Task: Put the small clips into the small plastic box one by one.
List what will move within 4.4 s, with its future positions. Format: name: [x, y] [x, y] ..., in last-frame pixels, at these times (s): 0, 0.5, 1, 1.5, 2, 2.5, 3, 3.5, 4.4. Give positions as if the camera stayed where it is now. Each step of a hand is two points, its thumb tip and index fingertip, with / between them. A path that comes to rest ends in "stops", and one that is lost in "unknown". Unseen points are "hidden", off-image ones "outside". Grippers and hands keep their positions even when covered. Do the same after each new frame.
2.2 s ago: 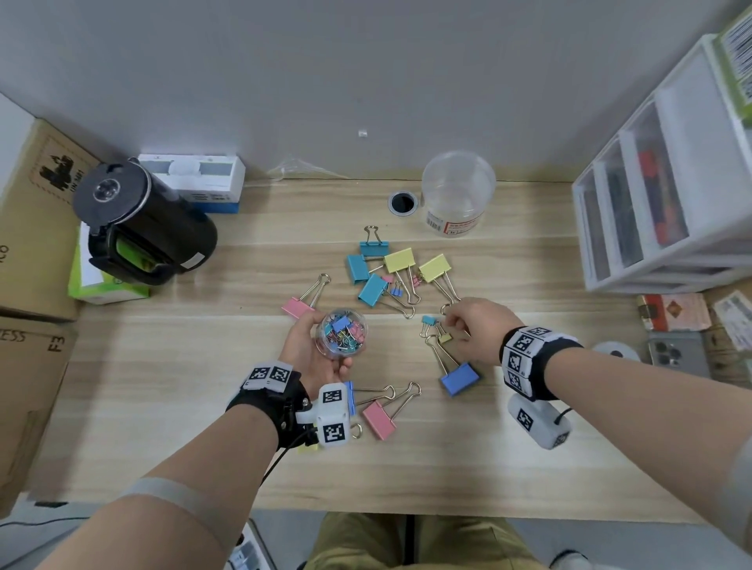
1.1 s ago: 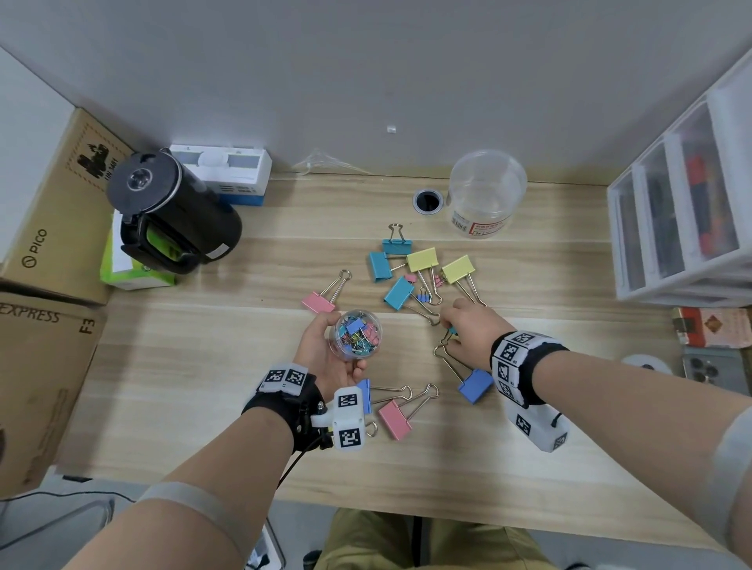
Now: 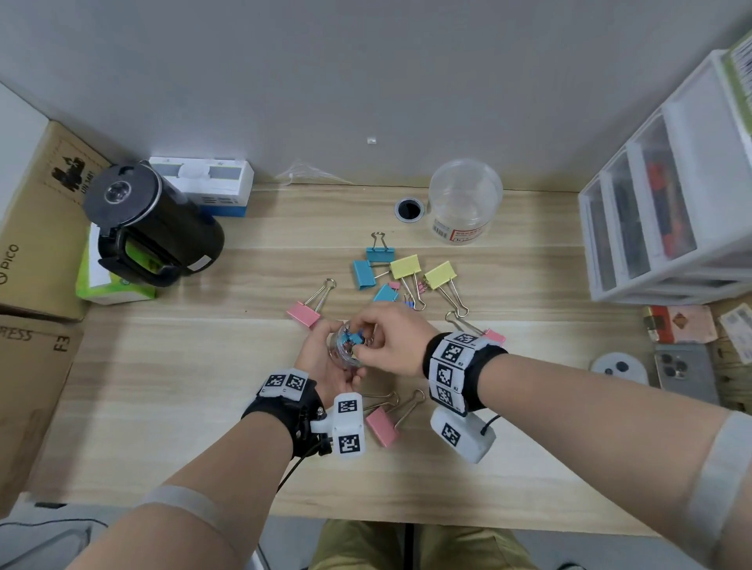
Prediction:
small clear plastic box: [345, 346] [355, 340] [351, 333] [355, 323] [344, 330] [344, 330] [332, 336] [337, 334] [324, 344]
small yellow binder clip: hidden [359, 352] [354, 347] [356, 336] [346, 344] [345, 344] [334, 351] [338, 349] [326, 359]
small blue binder clip: [410, 303] [410, 303] [405, 300] [377, 293] hidden hidden hidden hidden hidden
left hand: [348, 327]/[369, 349] [345, 325]/[371, 345] [343, 318]/[367, 338] [347, 308]/[369, 328] [336, 314]/[362, 331] [334, 314]/[361, 331] [323, 321]/[346, 340] [325, 318]/[349, 336] [312, 331]/[339, 348]
right hand: [359, 348]/[354, 334] [448, 310]/[433, 302] [412, 301]/[415, 309] [379, 294]/[373, 293] [429, 295]/[422, 292] [402, 293]/[391, 282] [405, 296]/[388, 286] [407, 297]/[405, 295] [411, 311]/[422, 305]

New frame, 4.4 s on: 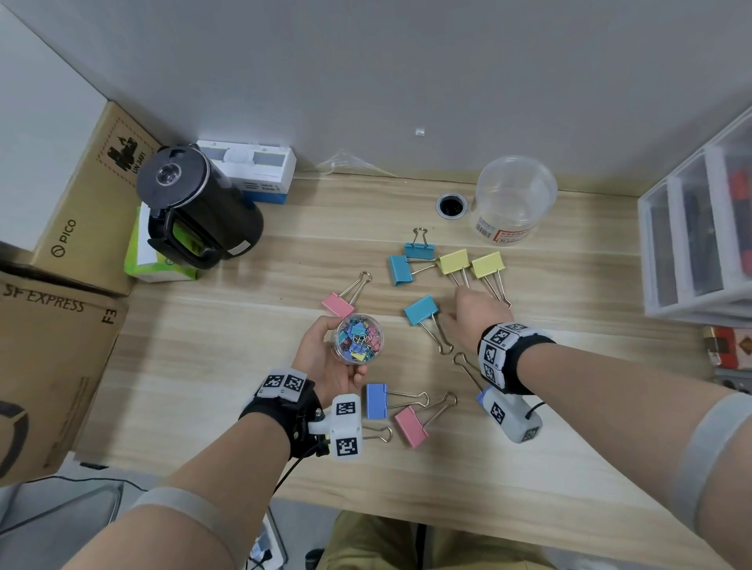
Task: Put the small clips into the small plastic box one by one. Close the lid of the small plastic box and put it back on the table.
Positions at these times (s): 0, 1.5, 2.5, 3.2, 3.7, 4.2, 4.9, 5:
small clear plastic box: [358, 338] [376, 337] [393, 342] [410, 348] [413, 239] [391, 189] [389, 213] [389, 213]
small clear box lid: hidden hidden [417, 320] [420, 342] [415, 233] [390, 184] [389, 209] [389, 209]
large clear plastic jar: [512, 203] [512, 203] [512, 203] [512, 203] [512, 203] [512, 203] [544, 190] [559, 198]
large clear jar lid: [516, 188] [516, 188] [516, 188] [516, 188] [516, 188] [516, 188] [539, 178] [553, 185]
left hand: [347, 324]/[372, 344] [384, 323]/[396, 339] [387, 328]/[421, 346] [413, 324]/[433, 344] [361, 267]/[388, 287] [327, 259]/[357, 277] [361, 249]/[388, 269] [365, 251]/[392, 272]
right hand: [447, 311]/[459, 306] [376, 346]/[365, 314] [414, 319]/[433, 318] [403, 319]/[441, 349] [394, 246]/[427, 219] [376, 194]/[399, 177] [460, 192]/[481, 181] [469, 212]/[490, 191]

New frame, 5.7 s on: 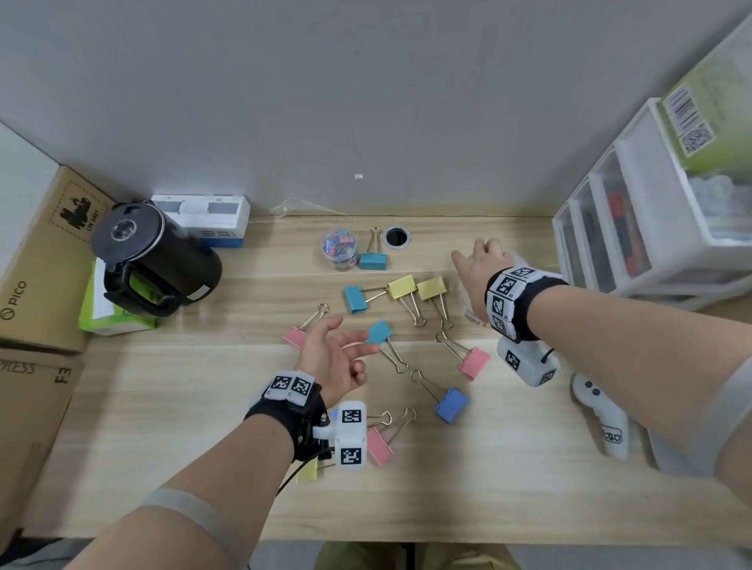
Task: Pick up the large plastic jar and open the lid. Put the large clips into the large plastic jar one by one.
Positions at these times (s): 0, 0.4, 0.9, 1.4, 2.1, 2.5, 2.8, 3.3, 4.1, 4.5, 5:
large clear plastic jar: [484, 294] [454, 325] [390, 366] [370, 349] [349, 347] [355, 336] [354, 345] [350, 352] [351, 361] [343, 360] [351, 351]
large clear jar lid: [493, 276] [473, 308] [416, 357] [439, 329] [507, 309] [512, 318] stops
large pink binder clip: [475, 362] [475, 362] [475, 362] [475, 362] [475, 362] [463, 356] [455, 351] hidden hidden hidden [353, 362]
left hand: [346, 322]/[370, 340] [369, 332]/[385, 354] [360, 335]/[393, 362] [337, 324]/[376, 351] [319, 324]/[358, 340] [322, 315]/[363, 332] [320, 324]/[359, 340] [312, 334]/[352, 347] [327, 334]/[360, 356] [324, 329]/[361, 356] [327, 325]/[369, 345]
right hand: [487, 315]/[472, 269] [442, 337]/[456, 281] [377, 341]/[400, 350] [441, 381]/[433, 300] [510, 350]/[496, 300] [473, 385]/[467, 352] [461, 364]/[463, 343] [441, 419]/[453, 396] [347, 394]/[365, 382] [353, 384]/[354, 363] [344, 349]/[349, 364]

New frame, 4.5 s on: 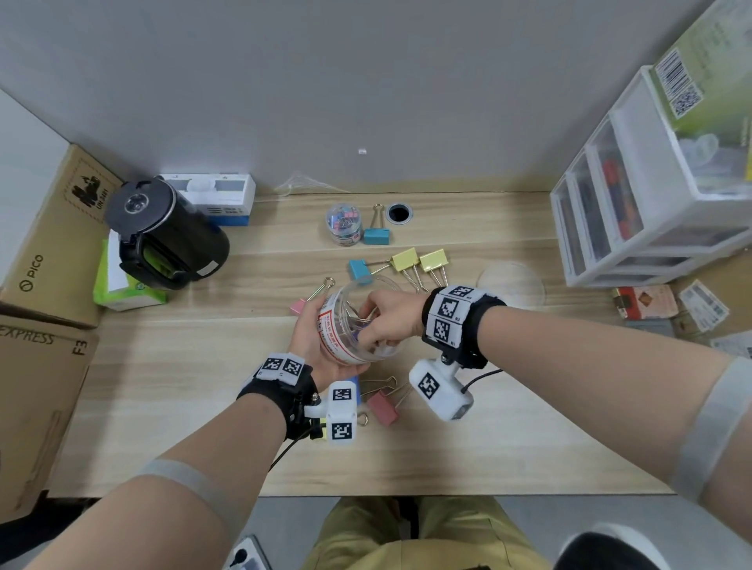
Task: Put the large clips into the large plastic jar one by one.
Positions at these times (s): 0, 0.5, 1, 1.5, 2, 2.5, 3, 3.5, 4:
large clear plastic jar: [350, 326] [358, 317] [363, 321] [358, 323] [314, 333] [294, 356] [300, 350] [319, 335] [326, 334]
large pink binder clip: hidden [360, 325] [339, 335] [320, 344] [301, 353] [282, 375] [287, 368] [303, 361] [319, 353]
large blue binder clip: hidden hidden hidden [369, 341] [329, 349] [309, 371] [312, 365] [339, 351] [345, 351]
large pink binder clip: [383, 408] [383, 408] [383, 408] [383, 408] [383, 408] [377, 411] [380, 359] [315, 316] [315, 322]
large blue binder clip: [356, 389] [356, 389] [356, 389] [356, 389] [356, 389] [354, 382] [341, 342] [326, 292] [335, 303]
left hand: [333, 294]/[368, 319] [335, 290]/[376, 310] [340, 295]/[379, 316] [338, 294]/[377, 316] [284, 321]/[331, 336] [256, 347]/[306, 358] [257, 341]/[308, 354] [292, 317]/[333, 330] [300, 318]/[339, 334]
right hand: [361, 343]/[362, 325] [352, 311]/[357, 326] [368, 338]/[359, 326] [371, 338]/[354, 326] [403, 372]/[383, 342] [380, 418]/[337, 388] [369, 376]/[363, 338] [309, 324]/[315, 289] [331, 318]/[330, 293]

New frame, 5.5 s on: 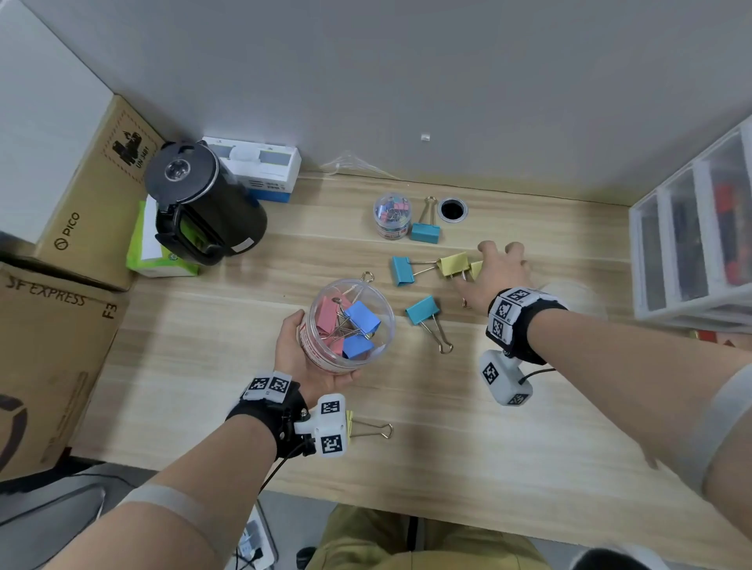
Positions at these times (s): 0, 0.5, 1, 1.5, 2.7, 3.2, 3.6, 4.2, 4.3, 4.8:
large clear plastic jar: [348, 326] [365, 302] [370, 298] [365, 299] [362, 315] [331, 312] [328, 302] [328, 298] [327, 299] [319, 318]
large pink binder clip: [335, 346] [353, 320] [357, 316] hidden [351, 333] [323, 331] [320, 323] [317, 319] [317, 321] [309, 341]
large blue binder clip: [357, 346] [375, 321] [379, 317] [380, 322] [373, 334] [343, 330] [341, 320] [341, 316] [339, 317] [333, 336]
large pink binder clip: [328, 315] [348, 288] [354, 284] [352, 283] [340, 299] [308, 297] [305, 285] [304, 281] [301, 283] [292, 305]
large blue binder clip: [362, 317] [381, 293] [385, 290] [389, 300] [384, 317] [355, 312] [352, 303] [351, 299] [349, 300] [342, 319]
large yellow binder clip: [476, 269] hidden hidden hidden [377, 294] [344, 293] [342, 284] [341, 280] [339, 281] [332, 300]
large yellow binder clip: [454, 263] [440, 267] [446, 257] [369, 299] [350, 307] [319, 307] [317, 298] [315, 294] [313, 295] [306, 314]
large teal binder clip: [425, 233] [425, 233] [425, 233] [425, 233] [425, 233] [425, 233] [423, 239] [435, 258] [428, 251] [398, 257]
left hand: [310, 312]/[351, 326] [331, 285]/[369, 301] [336, 282]/[372, 298] [340, 280]/[379, 297] [328, 300]/[370, 313] [294, 301]/[337, 312] [296, 288]/[335, 300] [293, 284]/[337, 295] [291, 287]/[335, 297] [280, 309]/[325, 317]
right hand: [455, 278]/[481, 254] [434, 278]/[456, 257] [445, 271]/[459, 258] [384, 313]/[378, 288] [408, 267]/[413, 267] [427, 275]/[433, 242] [439, 260]/[426, 228] [423, 274]/[445, 249] [416, 270]/[435, 245] [386, 278]/[403, 262]

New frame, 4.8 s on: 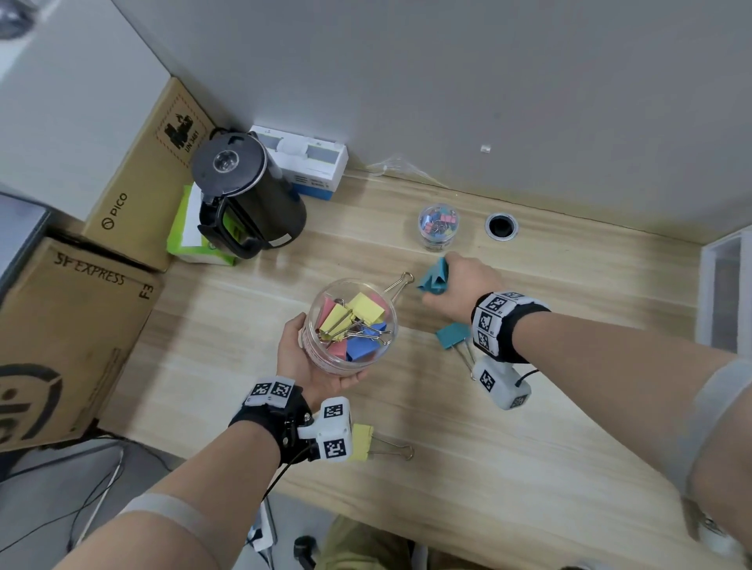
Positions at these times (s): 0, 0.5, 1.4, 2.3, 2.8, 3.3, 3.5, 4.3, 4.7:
large clear plastic jar: [350, 327] [377, 326] [369, 341] [343, 358] [353, 347] [349, 348] [349, 348] [322, 353] [309, 356]
large pink binder clip: [325, 311] hidden hidden [322, 341] [332, 327] hidden hidden hidden [292, 338]
large blue binder clip: [374, 331] hidden hidden [374, 359] [384, 346] hidden hidden hidden [341, 358]
large yellow binder clip: [365, 309] hidden hidden [361, 337] [371, 327] hidden hidden hidden [322, 333]
large yellow binder clip: [337, 321] hidden hidden [332, 350] [343, 337] hidden hidden hidden [305, 346]
large teal binder clip: [438, 273] [380, 329] [373, 379] [347, 382] [360, 366] [349, 375] [348, 374] [320, 377] [306, 379]
large teal binder clip: [430, 283] [367, 342] [349, 370] [322, 379] [335, 363] hidden hidden hidden [291, 389]
large teal binder clip: [452, 335] hidden hidden [450, 335] [382, 296] [339, 353] [330, 353] [294, 360] [278, 363]
left hand: [312, 313]/[355, 325] [356, 302]/[392, 323] [351, 315]/[391, 348] [317, 342]/[363, 359] [322, 326]/[366, 347] [331, 327]/[368, 350] [330, 323]/[367, 354] unknown
right hand: [424, 294]/[444, 279] [385, 355]/[354, 325] [376, 362]/[358, 352] [442, 356]/[455, 318] [370, 321]/[398, 291] [351, 353]/[339, 332] [350, 349]/[331, 344] [399, 312]/[385, 279] [397, 322]/[372, 294]

